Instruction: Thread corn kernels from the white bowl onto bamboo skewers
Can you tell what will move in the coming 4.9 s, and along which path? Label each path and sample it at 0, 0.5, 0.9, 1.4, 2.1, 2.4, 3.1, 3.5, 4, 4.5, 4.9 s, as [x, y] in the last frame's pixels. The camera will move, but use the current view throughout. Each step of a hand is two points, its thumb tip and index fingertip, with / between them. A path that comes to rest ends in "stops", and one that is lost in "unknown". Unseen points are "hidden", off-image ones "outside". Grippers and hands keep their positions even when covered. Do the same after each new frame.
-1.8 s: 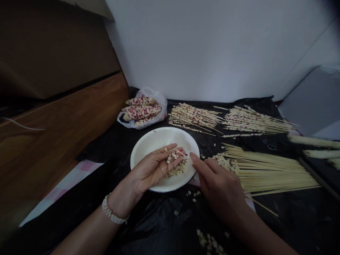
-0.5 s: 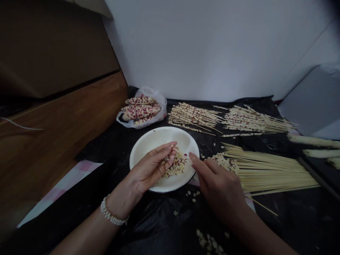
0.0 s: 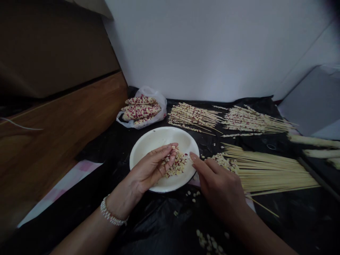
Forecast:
bamboo skewer with corn kernels: [186, 155] [187, 156] [185, 157] [187, 157] [188, 156] [187, 156] [187, 156] [187, 156] [190, 160] stops
handful of corn kernels: [168, 158] [168, 159] [170, 164] [170, 157] [171, 154] [170, 155] [169, 154] [167, 154] [168, 158] [168, 162] [168, 165]
left hand: [172, 150]/[175, 144] [174, 152]/[177, 146] [179, 158]/[182, 152] [168, 170]/[180, 142] [172, 151]/[175, 143] [172, 150]/[173, 142] [170, 149]/[170, 140] [166, 151]/[172, 138] [172, 162]/[177, 156] [184, 195]/[178, 182] [176, 154]/[170, 166]

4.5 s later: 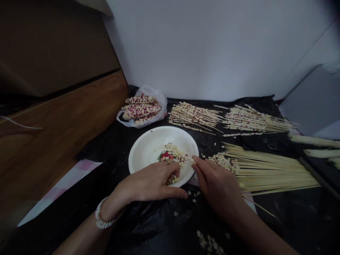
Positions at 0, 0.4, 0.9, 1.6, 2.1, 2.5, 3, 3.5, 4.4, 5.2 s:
handful of corn kernels: [168, 161] [168, 164] [163, 156] [164, 157] [164, 158] [162, 160] [164, 159] [163, 161] [163, 162] [165, 158]
left hand: [184, 194]/[179, 181] [177, 153]/[171, 166] [162, 143]/[174, 140] [168, 150]/[171, 145] [169, 151]/[172, 142] [171, 150]/[171, 141] [172, 151]/[173, 143] [170, 152]/[170, 142] [173, 155]/[172, 144] [168, 147]/[173, 143]

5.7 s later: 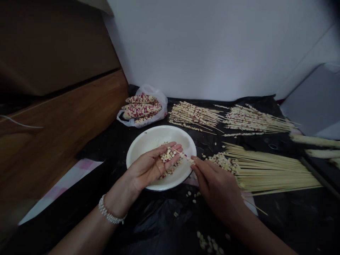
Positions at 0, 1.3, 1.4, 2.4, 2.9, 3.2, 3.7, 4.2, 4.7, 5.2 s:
handful of corn kernels: [167, 154] [168, 156] [168, 156] [165, 159] [165, 159] [165, 159] [165, 159] [165, 160] stops

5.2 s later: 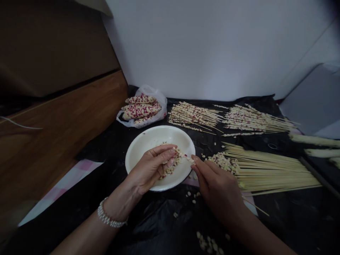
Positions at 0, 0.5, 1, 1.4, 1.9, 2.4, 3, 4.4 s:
bamboo skewer with corn kernels: [190, 159] [190, 159] [190, 159] [189, 161] [189, 160] [185, 165] [190, 162] [190, 160]
handful of corn kernels: [166, 162] [165, 162] [166, 162] [166, 163] [168, 166] [167, 154] [164, 157] [164, 160]
left hand: [174, 151]/[175, 147] [174, 151]/[174, 147] [176, 152]/[178, 148] [176, 152]/[177, 150] [178, 152]/[181, 153] [167, 161]/[172, 142] [168, 149]/[170, 142] [173, 150]/[174, 145]
right hand: [196, 169]/[191, 158] [197, 169]/[191, 157] [196, 169]/[191, 157] [195, 169]/[190, 159] [195, 168]/[189, 157] [190, 171]/[189, 178] [194, 170]/[188, 164] [196, 169]/[191, 160]

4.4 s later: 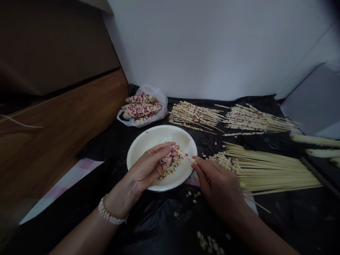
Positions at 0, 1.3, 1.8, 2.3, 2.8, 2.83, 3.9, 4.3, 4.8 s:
handful of corn kernels: [165, 159] [165, 161] [165, 161] [165, 161] [164, 159] [164, 159] [169, 154] stops
left hand: [174, 149]/[175, 144] [175, 151]/[175, 146] [174, 150]/[174, 146] [175, 150]/[174, 147] [174, 151]/[173, 147] [174, 151]/[173, 147] [168, 161]/[176, 142] [171, 151]/[174, 140] [170, 151]/[175, 142]

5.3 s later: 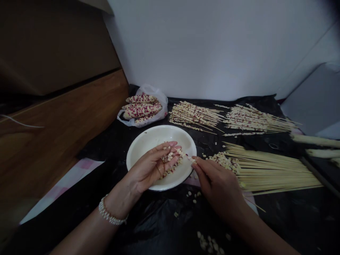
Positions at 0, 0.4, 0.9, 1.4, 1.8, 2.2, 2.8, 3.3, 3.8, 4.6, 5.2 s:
bamboo skewer with corn kernels: [191, 159] [191, 159] [191, 159] [191, 160] [191, 160] [191, 161] [190, 161] [189, 162] [193, 160] [208, 164] [232, 159]
handful of corn kernels: [168, 157] [168, 159] [167, 158] [165, 159] [165, 161] [165, 163] [165, 163] [165, 164] [161, 157] [165, 156] [167, 155]
left hand: [172, 151]/[175, 142] [174, 151]/[176, 144] [174, 150]/[178, 144] [173, 149]/[174, 143] [174, 151]/[174, 144] [175, 151]/[175, 146] [176, 153]/[175, 148] [178, 156]/[176, 153] [169, 149]/[167, 143] unknown
right hand: [196, 167]/[191, 159] [197, 168]/[191, 160] [196, 168]/[191, 159] [196, 168]/[191, 160] [196, 168]/[192, 159] [195, 169]/[191, 159] [196, 170]/[190, 159] [195, 169]/[189, 162] [196, 168]/[192, 157] [205, 155]/[195, 150] [219, 136]/[213, 135]

